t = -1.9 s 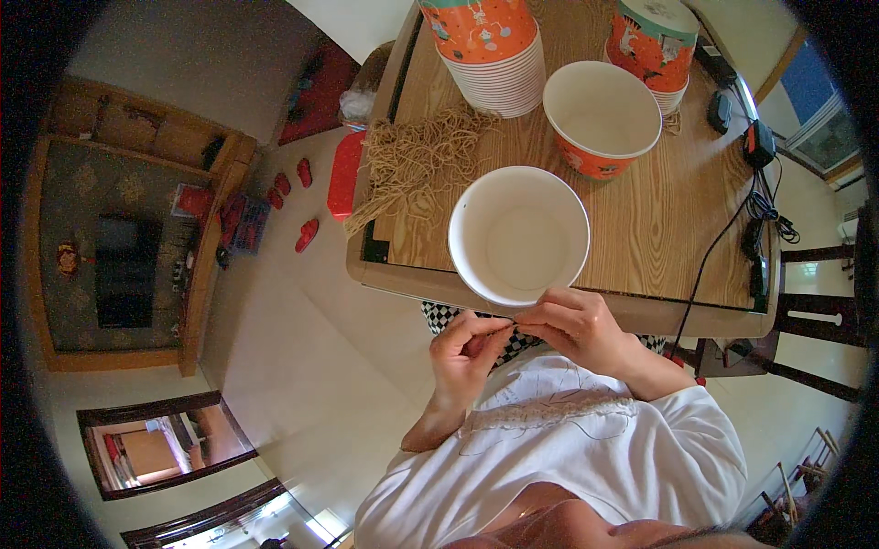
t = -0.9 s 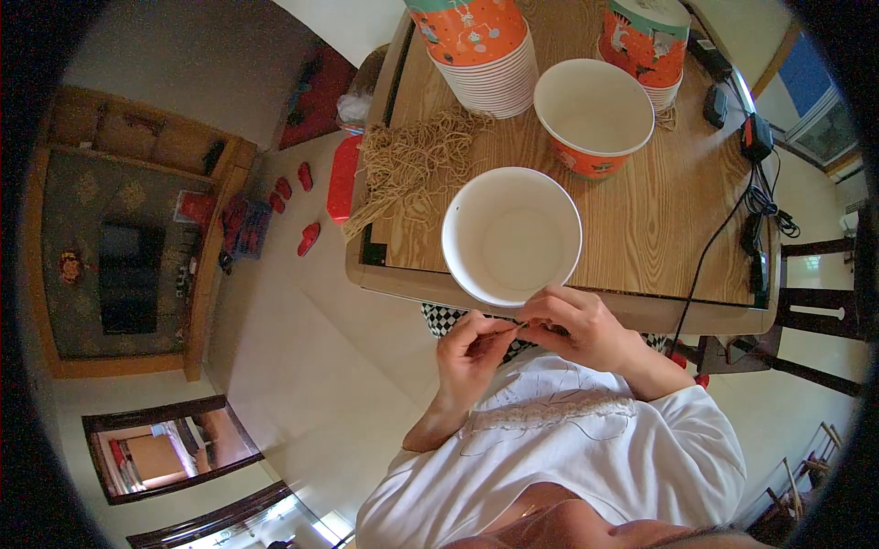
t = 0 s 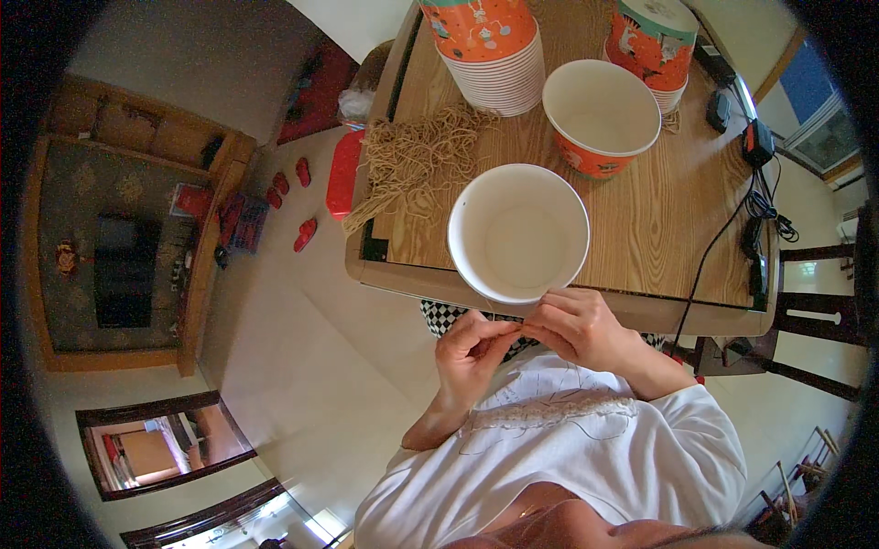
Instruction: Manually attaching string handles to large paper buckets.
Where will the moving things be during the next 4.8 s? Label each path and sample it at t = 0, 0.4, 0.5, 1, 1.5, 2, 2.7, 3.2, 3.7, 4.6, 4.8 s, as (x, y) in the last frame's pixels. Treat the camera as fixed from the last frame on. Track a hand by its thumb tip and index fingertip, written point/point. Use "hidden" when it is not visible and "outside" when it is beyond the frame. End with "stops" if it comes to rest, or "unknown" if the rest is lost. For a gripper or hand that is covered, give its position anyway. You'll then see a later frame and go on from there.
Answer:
orange paper bucket with white inside: (519, 233) (519, 233) (519, 233) (520, 240) (524, 297) (512, 296) (511, 295) (519, 293) (574, 323) (586, 319) (583, 323)
piece of tan twine: (521, 325) (520, 325) (520, 318) (518, 281) (515, 246) (525, 237) (535, 230) (527, 221) (462, 272) (475, 270) (475, 271)
left hand: (515, 331)/(512, 323) (519, 332)/(519, 325) (518, 333)/(518, 326) (402, 289)/(396, 288) (524, 248)/(524, 242) (521, 240)/(520, 235) (524, 237)/(524, 232) (514, 224)/(506, 217) (551, 261)/(545, 257) (559, 243)/(566, 239) (562, 249)/(567, 244)
right hand: (529, 332)/(537, 325) (527, 334)/(549, 327) (524, 314)/(541, 304) (536, 176)/(513, 156) (568, 286)/(574, 231) (555, 240)/(547, 227) (544, 231)/(538, 232) (548, 209)/(549, 208) (555, 244)/(554, 237) (561, 229)/(556, 224) (560, 232)/(562, 230)

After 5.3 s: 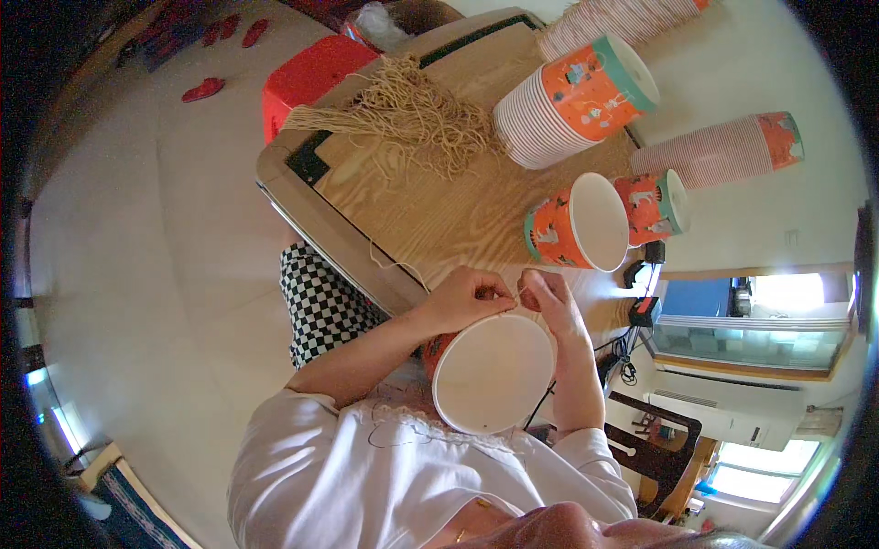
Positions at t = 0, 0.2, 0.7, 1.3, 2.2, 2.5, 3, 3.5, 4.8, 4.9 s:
piece of tan twine: (407, 266) (406, 266) (408, 267) (406, 266) (510, 301) (514, 306) (509, 307) (513, 307) (514, 297) (514, 292)
left hand: (510, 307)/(505, 306) (508, 306)/(503, 306) (487, 305)/(490, 296) (476, 315)/(484, 305) (503, 300)/(504, 301) (504, 309)/(507, 306) (501, 303)/(507, 300) (508, 304)/(507, 305) (506, 297)/(504, 292) (503, 291)/(501, 287)
right hand: (530, 268)/(529, 295) (524, 286)/(525, 299) (514, 293)/(515, 297) (502, 291)/(504, 294) (516, 301)/(517, 298) (521, 303)/(520, 293) (518, 309)/(514, 304) (518, 304)/(520, 301) (519, 302)/(526, 293) (522, 299)/(526, 292)

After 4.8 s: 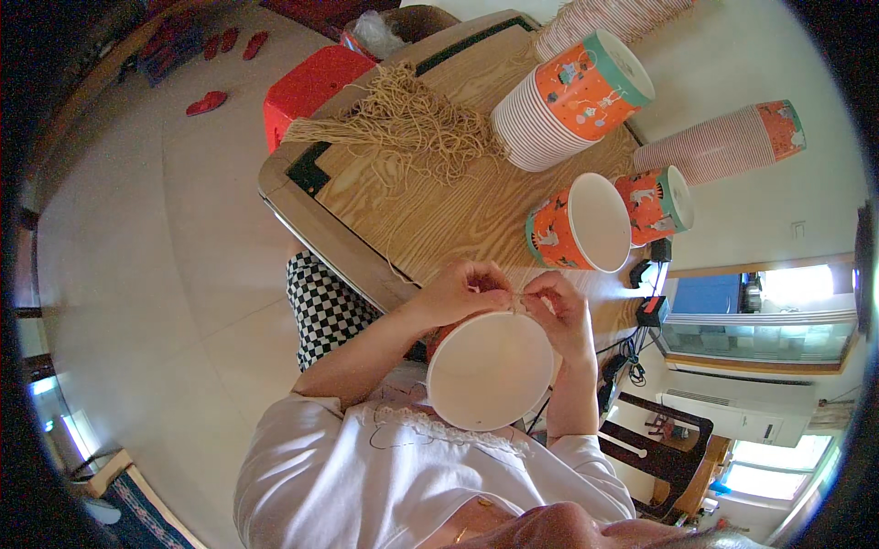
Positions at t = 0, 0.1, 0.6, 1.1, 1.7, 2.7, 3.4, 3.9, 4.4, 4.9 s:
piece of tan twine: (515, 301) (515, 295) (498, 307) (494, 304) (485, 299) (497, 306) stops
left hand: (507, 301)/(506, 296) (503, 294)/(502, 290) (495, 300)/(494, 295) (489, 300)/(488, 292) (498, 312)/(500, 285) (494, 311)/(491, 302) (487, 302)/(483, 296) (498, 307)/(497, 297) (491, 305)/(489, 298) (490, 301)/(489, 293)
right hand: (520, 305)/(527, 296) (523, 302)/(528, 295) (503, 310)/(503, 306) (505, 312)/(505, 309) (501, 302)/(501, 303) stops

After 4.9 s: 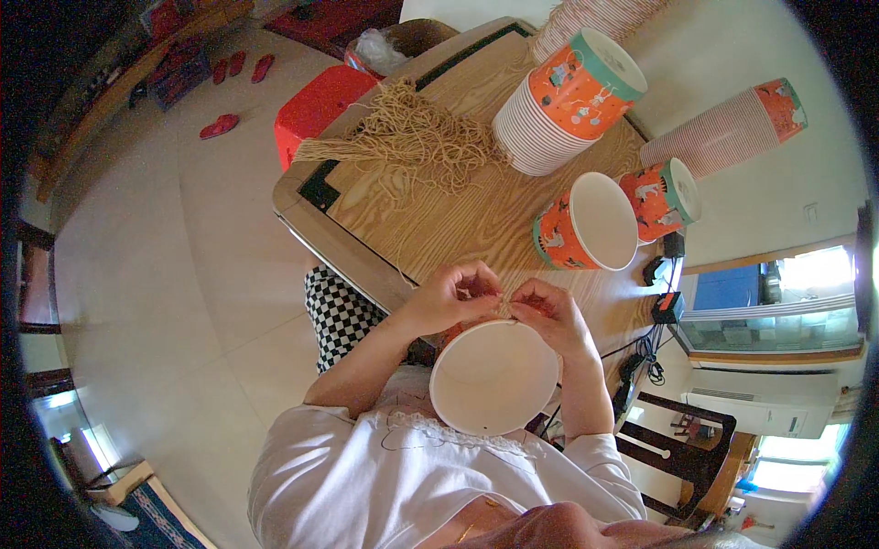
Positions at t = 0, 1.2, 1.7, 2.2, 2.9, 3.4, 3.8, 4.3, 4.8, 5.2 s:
left hand: (496, 304)/(494, 297) (491, 285)/(490, 283) (499, 286)/(497, 281) (500, 289)/(496, 284) (500, 300)/(497, 294) stops
right hand: (511, 307)/(512, 306) (513, 310)/(513, 308) (516, 310)/(517, 309) (514, 299)/(513, 302) (518, 295)/(517, 293) (523, 295)/(522, 293) (521, 297)/(518, 296) (520, 297)/(518, 296) (519, 298)/(519, 294) (534, 290)/(536, 286)

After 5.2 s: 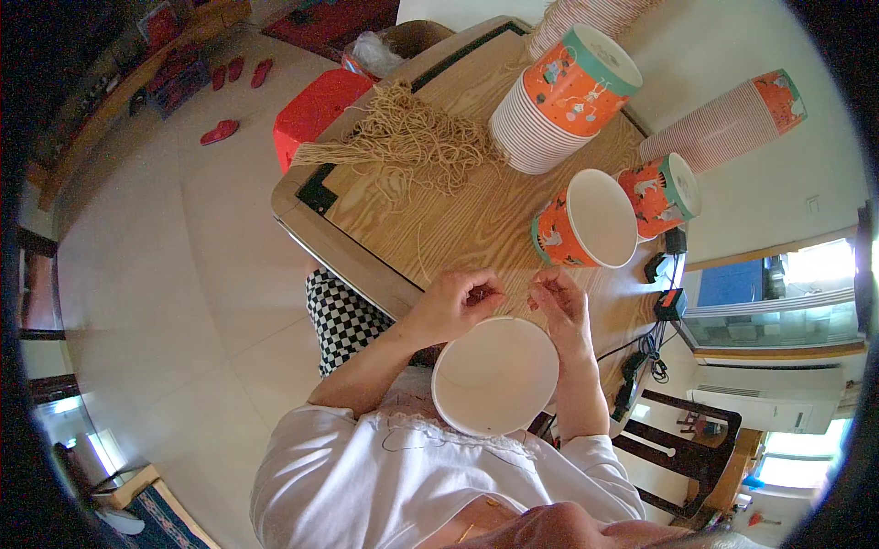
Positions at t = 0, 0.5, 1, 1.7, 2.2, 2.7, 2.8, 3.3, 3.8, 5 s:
piece of tan twine: (514, 299) (510, 295) (508, 295) (490, 292) (494, 321) (501, 321) (501, 322) (504, 315) (499, 324) (480, 312)
left hand: (498, 303)/(495, 297) (498, 296)/(493, 291) (497, 291)/(493, 287) (473, 267)/(467, 265) (483, 304)/(476, 299) (489, 326)/(492, 314) (489, 325)/(493, 314) (494, 321)/(497, 312) (494, 327)/(493, 318) (463, 312)/(457, 312)
right hand: (532, 289)/(534, 285) (520, 296)/(520, 293) (513, 301)/(514, 302) (511, 319)/(512, 321) (510, 339)/(513, 338) (506, 323)/(508, 325) (506, 321)/(506, 320) (511, 315)/(509, 312) (509, 330)/(503, 330) (534, 330)/(526, 314)

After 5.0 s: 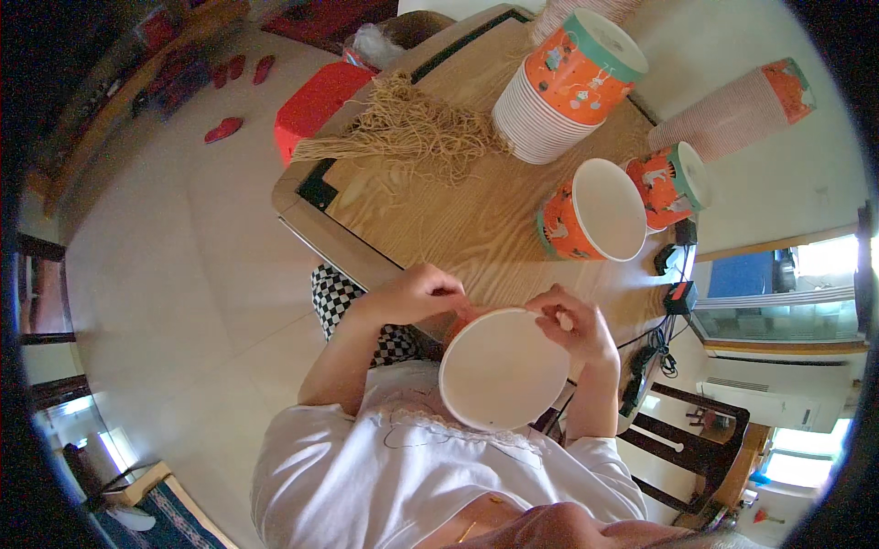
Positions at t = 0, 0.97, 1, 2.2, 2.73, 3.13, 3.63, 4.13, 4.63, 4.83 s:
orange paper bucket with white inside: (503, 368) (511, 297) (509, 300) (505, 328) (535, 358) stops
piece of tan twine: (483, 307) (441, 290) (444, 283) (522, 287) (558, 301) (576, 305) (582, 305) (537, 325) (557, 318) (556, 305)
left hand: (466, 307)/(460, 307) (332, 261)/(360, 291) (353, 257)/(379, 276) (540, 265)/(539, 262) (586, 286)/(587, 284) (547, 330)/(550, 304) (552, 327)/(556, 313) (484, 334)/(479, 329) (573, 357)/(597, 305) (572, 337)/(574, 294)
right hand: (539, 326)/(531, 310) (561, 337)/(555, 337) (561, 340)/(555, 340) (558, 310)/(557, 303) (570, 293)/(566, 284) (608, 312)/(596, 304) (578, 323)/(570, 308) (587, 324)/(579, 312) (548, 325)/(547, 309) (560, 324)/(554, 308)

